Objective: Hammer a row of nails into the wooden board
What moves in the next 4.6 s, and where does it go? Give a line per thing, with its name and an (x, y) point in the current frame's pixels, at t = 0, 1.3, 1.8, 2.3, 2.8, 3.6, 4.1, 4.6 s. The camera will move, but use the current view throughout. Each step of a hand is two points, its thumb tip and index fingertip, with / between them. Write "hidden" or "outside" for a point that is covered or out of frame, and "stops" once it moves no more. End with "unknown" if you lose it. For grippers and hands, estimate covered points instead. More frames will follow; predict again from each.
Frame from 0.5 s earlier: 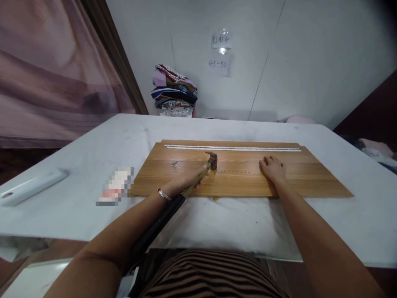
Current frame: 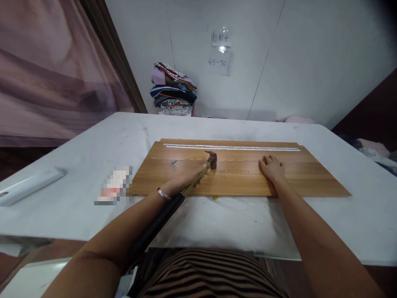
claw hammer with yellow and black handle: (180, 199) (180, 198) (180, 199) (180, 198) (183, 192) (233, 183) (244, 192) (243, 196)
left hand: (206, 163)/(207, 174) (207, 163)/(207, 174) (207, 163)/(207, 175) (207, 163)/(208, 175) (204, 153)/(207, 163) (218, 144)/(222, 152) (201, 171)/(202, 175) (201, 174)/(202, 178)
right hand: (261, 160)/(261, 161) (262, 160)/(261, 161) (261, 160)/(261, 161) (262, 160)/(261, 161) (263, 160)/(261, 159) (217, 162)/(212, 159) (224, 174)/(221, 172) (222, 179)/(223, 179)

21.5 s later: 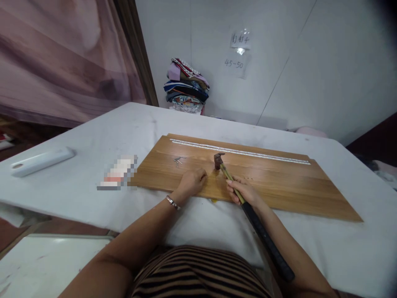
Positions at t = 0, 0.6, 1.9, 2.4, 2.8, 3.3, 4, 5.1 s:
left hand: (204, 176)/(204, 180) (204, 176)/(205, 180) (209, 180)/(211, 180) (208, 181)/(210, 182) (208, 182)/(210, 183) (208, 183)/(207, 186) (190, 162)/(192, 164) (183, 158)/(184, 162)
right hand: (225, 181)/(229, 185) (227, 182)/(233, 188) (234, 176)/(228, 176) (227, 179)/(225, 183) (228, 181)/(227, 186) (226, 184)/(231, 195) (225, 184)/(230, 193) (226, 184)/(228, 188)

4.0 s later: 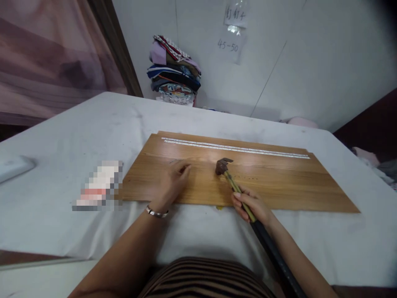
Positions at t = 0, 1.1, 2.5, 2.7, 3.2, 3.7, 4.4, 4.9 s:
left hand: (189, 166)/(192, 167) (179, 160)/(180, 164) (201, 169)/(202, 171) (203, 172)/(203, 175) (203, 172)/(206, 173) (203, 173)/(204, 173) (202, 175)/(203, 178) (203, 174)/(207, 175)
right hand: (233, 193)/(238, 200) (234, 192)/(235, 194) (234, 193)/(231, 190) (233, 193)/(228, 188) (234, 194)/(230, 191) (235, 194)/(234, 193) (234, 194)/(228, 188) (237, 192)/(235, 190)

